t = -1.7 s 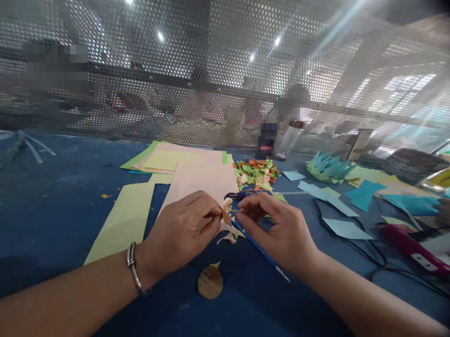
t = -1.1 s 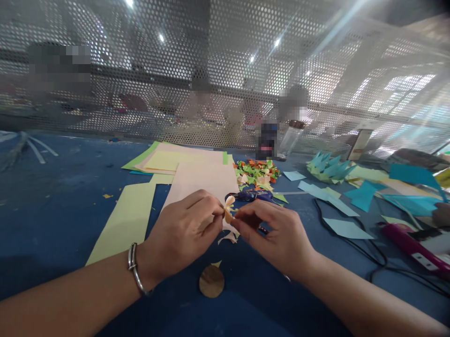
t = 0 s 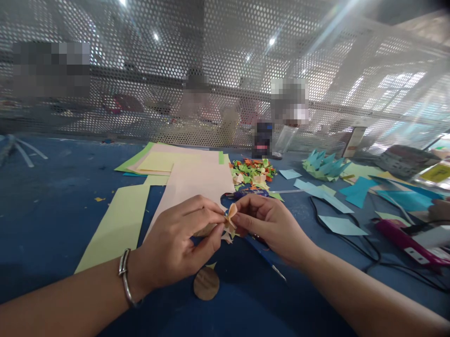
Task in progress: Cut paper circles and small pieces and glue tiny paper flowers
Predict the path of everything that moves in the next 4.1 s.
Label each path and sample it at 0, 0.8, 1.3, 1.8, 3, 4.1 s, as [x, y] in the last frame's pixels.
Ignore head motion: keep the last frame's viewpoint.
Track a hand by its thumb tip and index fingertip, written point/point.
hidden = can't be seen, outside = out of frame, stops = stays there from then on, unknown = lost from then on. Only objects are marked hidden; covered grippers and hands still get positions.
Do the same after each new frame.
small peach paper flower: [230, 216] [227, 223] [225, 224] [224, 225] [221, 211] [267, 185]
left hand: [219, 227]/[232, 226] [221, 227]/[224, 218] [217, 230]/[226, 220] [213, 230]/[223, 222] [211, 217]/[217, 202] [194, 197]/[197, 190]
right hand: [229, 220]/[235, 218] [228, 223]/[232, 223] [226, 230]/[229, 229] [227, 230]/[227, 231] [231, 218]/[230, 215] [268, 180]/[269, 184]

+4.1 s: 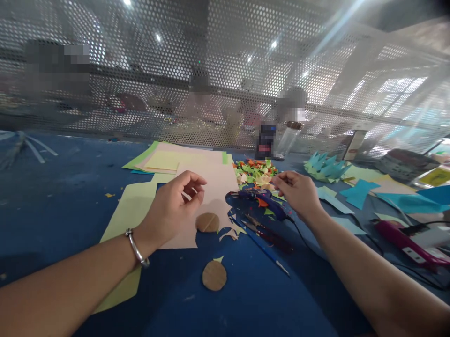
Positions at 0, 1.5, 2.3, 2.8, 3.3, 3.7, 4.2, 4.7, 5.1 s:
small peach paper flower: [271, 183] [258, 211] [269, 177] hidden hidden hidden hidden hidden hidden
pale pink paper sheet: [204, 198] [199, 202] [199, 200] [200, 198] [202, 195] [198, 188] [165, 135] [200, 175] [199, 180]
brown cardboard disc: [207, 223] [207, 223] [207, 223] [207, 223] [207, 223] [216, 240] [214, 237] [233, 204] [251, 188]
left hand: [204, 192]/[206, 185] [189, 206]/[168, 201] [189, 190]/[173, 181] unknown
right hand: [273, 178]/[273, 183] [260, 208]/[265, 213] [277, 180]/[276, 179] [261, 193]/[261, 198] [260, 198]/[260, 201] [225, 246]/[225, 231] [218, 244]/[218, 229] [239, 214]/[241, 199] [256, 197]/[259, 183]

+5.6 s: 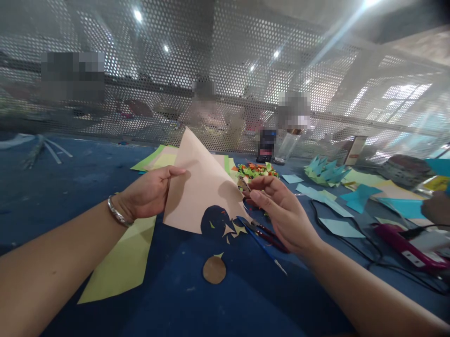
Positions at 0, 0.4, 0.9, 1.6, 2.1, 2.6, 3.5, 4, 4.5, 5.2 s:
pale pink paper sheet: [199, 183] [196, 182] [199, 169] [195, 186] [191, 186] [184, 193] [189, 189] stops
brown cardboard disc: [244, 187] [244, 188] [250, 186] [231, 196] [232, 195] [225, 198] [226, 201] stops
left hand: [189, 171]/[202, 178] [186, 169]/[199, 174] [197, 175]/[207, 170] [216, 184]/[237, 188] [216, 187]/[240, 185] [231, 201]/[233, 192] [229, 205]/[235, 200] [231, 203]/[237, 193] [232, 203]/[235, 201] [232, 206]/[237, 201]
right hand: [253, 192]/[252, 185] [255, 190]/[250, 185] [260, 191]/[256, 179] [235, 207]/[241, 191] [237, 207]/[241, 191] [232, 211]/[236, 194] [232, 214]/[234, 194] stops

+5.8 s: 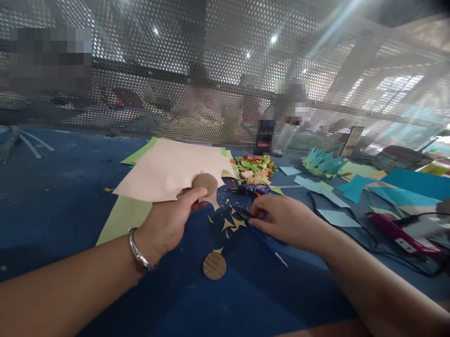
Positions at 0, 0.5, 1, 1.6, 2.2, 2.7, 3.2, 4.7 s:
pale pink paper sheet: [174, 171] [178, 170] [186, 177] [188, 176] [185, 177] [185, 180] [192, 186] [193, 173]
brown cardboard disc: [205, 185] [205, 185] [213, 187] [216, 185] [214, 179] [218, 183] [221, 189] [218, 187]
dark thread snips: [250, 215] [252, 217] [247, 216] [233, 217] [244, 201] [245, 193] [242, 191] [241, 191]
left hand: [211, 187]/[209, 187] [211, 187]/[205, 191] [217, 189]/[212, 187] [220, 190]/[217, 185] [217, 184]/[213, 171] [223, 184]/[218, 172] [226, 188]/[221, 177] [220, 189]/[211, 188]
right hand: [256, 218]/[258, 218] [266, 223]/[268, 227] [251, 211]/[257, 216] [240, 210]/[243, 215] [238, 189]/[238, 201] [241, 184]/[242, 200] [240, 182]/[244, 201] [239, 185]/[239, 205]

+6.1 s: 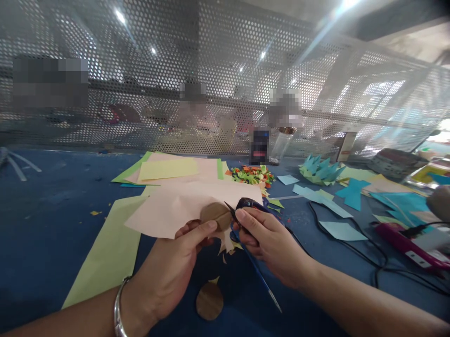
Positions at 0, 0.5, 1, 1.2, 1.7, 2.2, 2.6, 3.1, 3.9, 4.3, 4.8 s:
pale pink paper sheet: [188, 206] [188, 204] [189, 201] [190, 200] [189, 192] [190, 192] [189, 191] [189, 190] [191, 190] [199, 189] [198, 187]
right hand: [234, 209]/[238, 228] [234, 211]/[239, 230] [234, 211]/[240, 232] [234, 212]/[240, 233] [235, 213]/[240, 234] [235, 214]/[241, 234] [235, 215]/[240, 236] [234, 214]/[237, 234] [234, 213]/[232, 232] [234, 214]/[243, 237] [233, 215]/[238, 236]

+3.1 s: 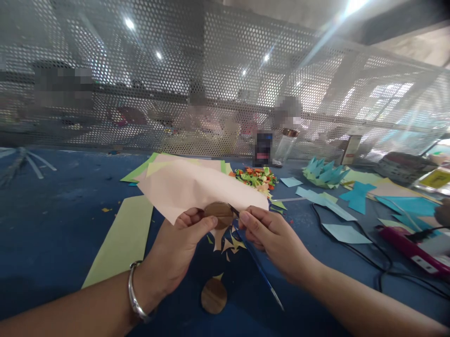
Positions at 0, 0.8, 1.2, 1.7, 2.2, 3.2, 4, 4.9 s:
pale pink paper sheet: [197, 188] [198, 188] [206, 188] [205, 186] [207, 186] [213, 188] [214, 190] [212, 197]
brown cardboard disc: [219, 215] [218, 215] [224, 221] [222, 220] [221, 221] [224, 225] [224, 228] [224, 232]
dark thread snips: [238, 214] [237, 215] [237, 214] [237, 215] [238, 217] [240, 218] [242, 220] [252, 221]
left hand: [224, 214]/[222, 205] [223, 215]/[223, 212] [228, 222]/[232, 209] [225, 221]/[222, 215] [224, 220]/[224, 213] [227, 226]/[230, 216] [229, 228]/[234, 220] [227, 231]/[231, 214]
right hand: [239, 212]/[241, 231] [239, 211]/[236, 229] [238, 212]/[247, 234] [238, 212]/[242, 233] [240, 215]/[242, 233] [243, 217]/[242, 234] [243, 219]/[245, 235] [232, 231]/[238, 230]

